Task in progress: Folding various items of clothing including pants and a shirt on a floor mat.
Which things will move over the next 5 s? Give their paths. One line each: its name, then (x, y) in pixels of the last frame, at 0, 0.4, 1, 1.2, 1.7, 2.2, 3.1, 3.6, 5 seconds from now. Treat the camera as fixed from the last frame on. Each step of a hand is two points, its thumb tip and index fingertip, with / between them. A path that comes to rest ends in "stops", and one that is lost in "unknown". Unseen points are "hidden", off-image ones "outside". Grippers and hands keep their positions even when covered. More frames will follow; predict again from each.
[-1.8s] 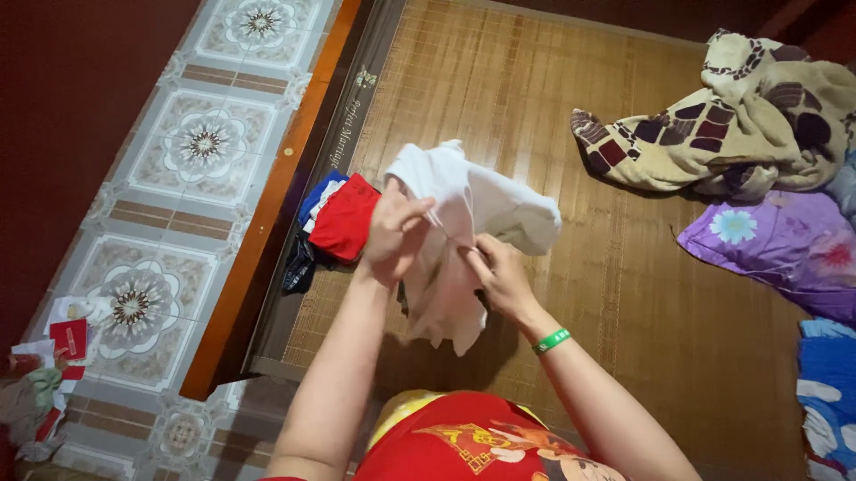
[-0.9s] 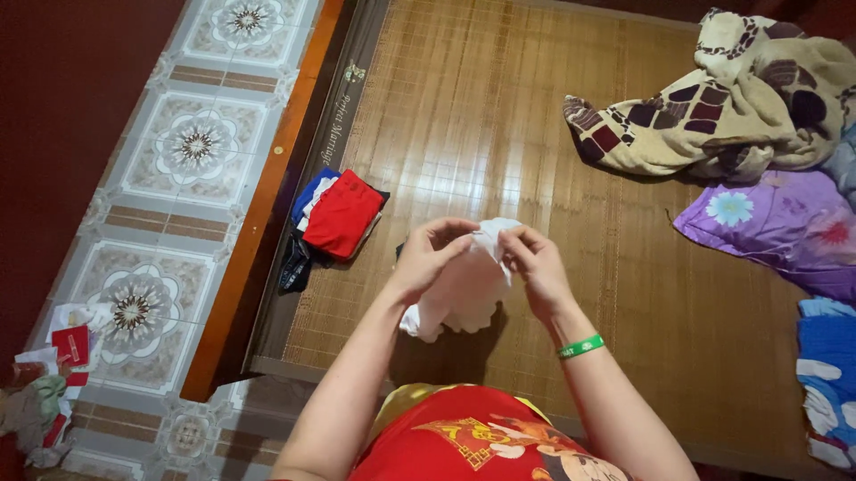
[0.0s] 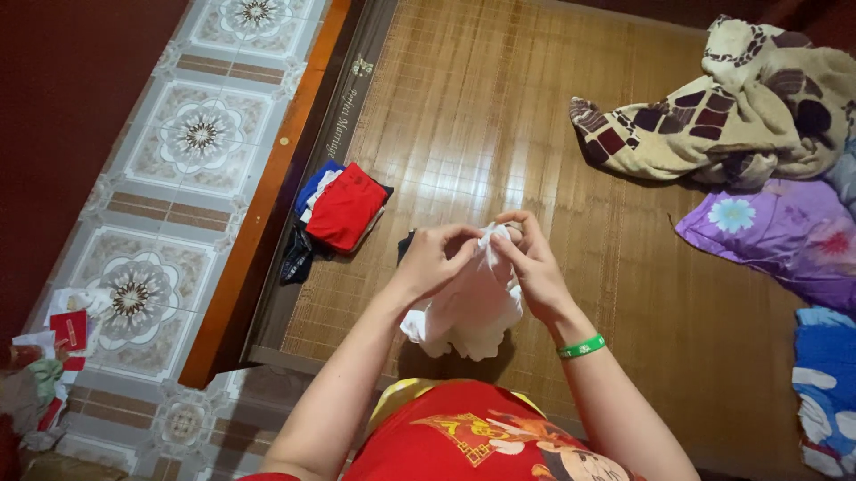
white shirt: (471, 297) (468, 282) (459, 313) (460, 318) (448, 319) (436, 324) (421, 302) (414, 289) (498, 259)
left hand: (472, 245)/(480, 237) (476, 255)/(477, 245) (464, 258)/(462, 256) (461, 271)/(459, 268) (442, 280)/(442, 273) (425, 273)/(424, 274) (350, 275)/(345, 275) (291, 249)/(288, 251) (438, 228)/(443, 214)
right hand: (497, 237)/(497, 223) (485, 248)/(485, 233) (472, 252)/(479, 216) (467, 265)/(472, 233) (452, 277)/(446, 262) (439, 280)/(438, 266) (461, 273)/(467, 270) (513, 280)/(508, 280) (536, 212)/(520, 213)

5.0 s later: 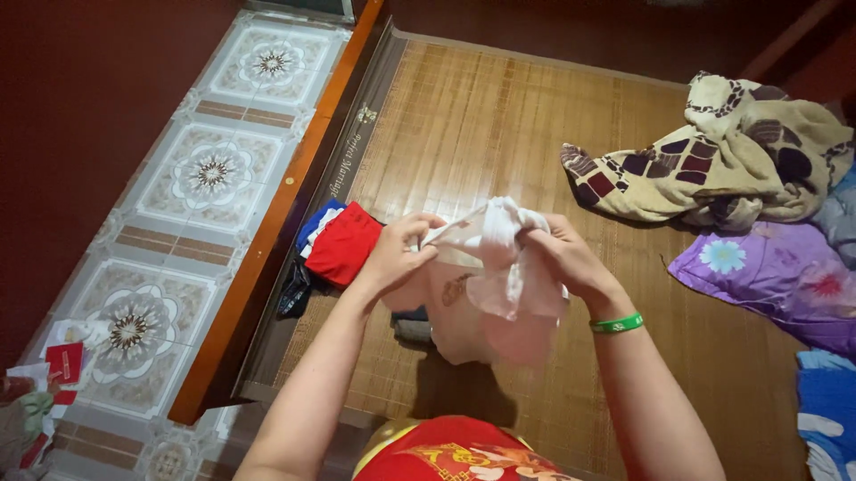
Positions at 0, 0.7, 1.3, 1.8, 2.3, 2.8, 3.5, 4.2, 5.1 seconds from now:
white shirt: (491, 278) (461, 279) (465, 292) (436, 294) (443, 279) (471, 254) (479, 265) (573, 269) (670, 163)
left hand: (435, 249)/(441, 236) (426, 229)/(408, 215) (460, 272)/(476, 261) (380, 235)/(377, 222) (353, 231)/(355, 220) (331, 168)/(338, 161) (504, 198)/(502, 197) (550, 251)/(602, 188) (581, 107)/(592, 99)
right hand: (525, 234)/(511, 235) (523, 263)/(507, 257) (506, 289)/(494, 247) (543, 244)/(529, 231) (572, 221)/(570, 225) (700, 175)/(699, 183) (514, 219)/(502, 199) (661, 209)/(652, 193) (730, 184)/(733, 174)

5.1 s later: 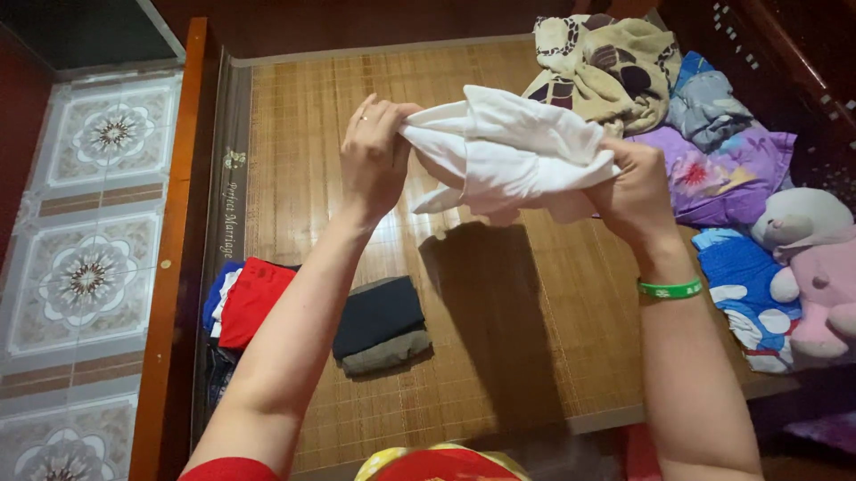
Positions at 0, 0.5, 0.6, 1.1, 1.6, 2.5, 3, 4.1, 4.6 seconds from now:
white shirt: (508, 158) (511, 192) (493, 206) (516, 154) (465, 301) (469, 309) (470, 304) (482, 328) (425, 341)
left hand: (409, 125)/(416, 115) (419, 128)/(428, 115) (424, 135)/(432, 127) (427, 100)/(440, 81) (413, 368)/(421, 357) (452, 346)/(465, 358) (478, 332)/(475, 311) (473, 320)/(439, 318) (397, 328)/(398, 347)
right hand: (565, 163)/(566, 151) (616, 174)/(595, 152) (589, 178)/(571, 164) (608, 190)/(598, 171) (518, 409)/(506, 398) (485, 279)/(495, 272) (483, 384)/(476, 356) (505, 333)/(516, 323) (455, 316)/(450, 329)

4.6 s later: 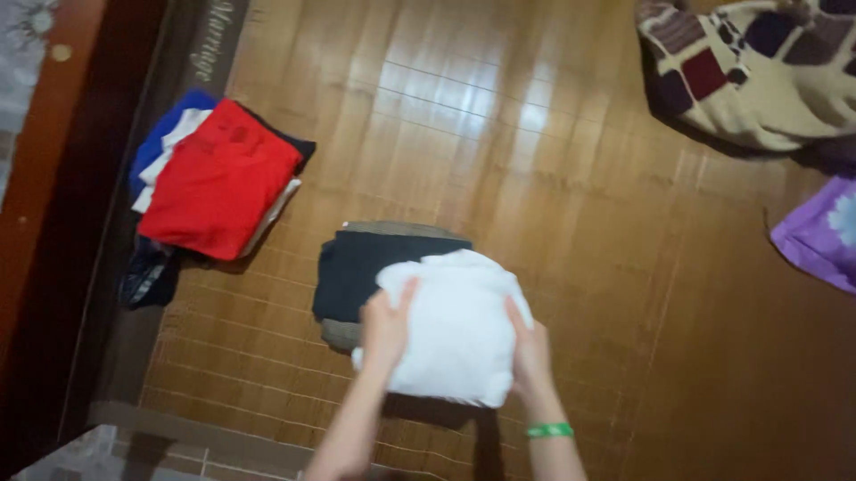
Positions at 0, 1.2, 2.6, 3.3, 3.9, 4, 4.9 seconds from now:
white shirt: (449, 325) (84, 345) (45, 354) stops
red garment: (218, 180) (218, 180) (227, 255) (261, 387) (175, 385) (171, 439) outside
stack of folded black and gray pants: (368, 278) outside hidden hidden hidden hidden hidden
left hand: (414, 282)/(405, 302) (85, 391)/(125, 391) (97, 291)/(157, 242) outside/(137, 419) unknown
right hand: (511, 302)/(493, 306) (76, 306)/(112, 243) (300, 361)/(265, 357) outside/(185, 357) unknown

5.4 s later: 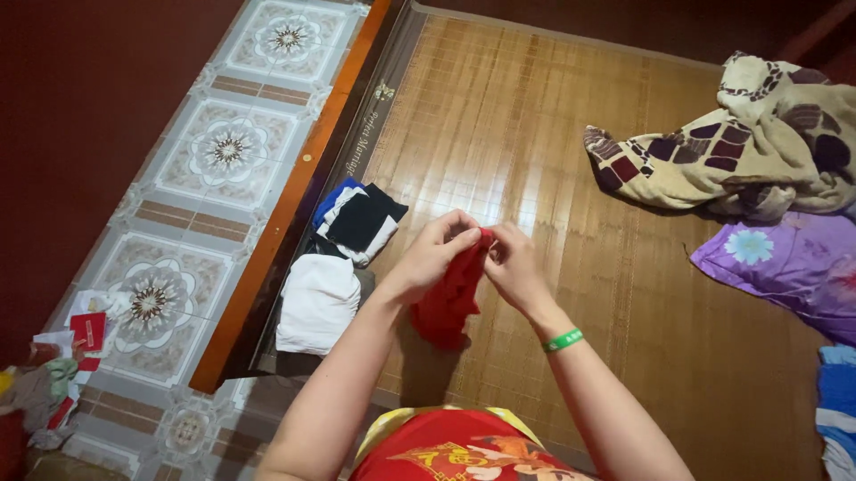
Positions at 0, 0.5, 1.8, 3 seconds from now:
red garment: (451, 294) (441, 310) (473, 277) (494, 260)
left hand: (476, 233)/(479, 237) (488, 236)/(488, 240) (446, 240)/(463, 208) (485, 256)/(486, 229)
right hand: (480, 250)/(478, 235) (469, 250)/(464, 234) (524, 253)/(512, 242) (528, 235)/(518, 218)

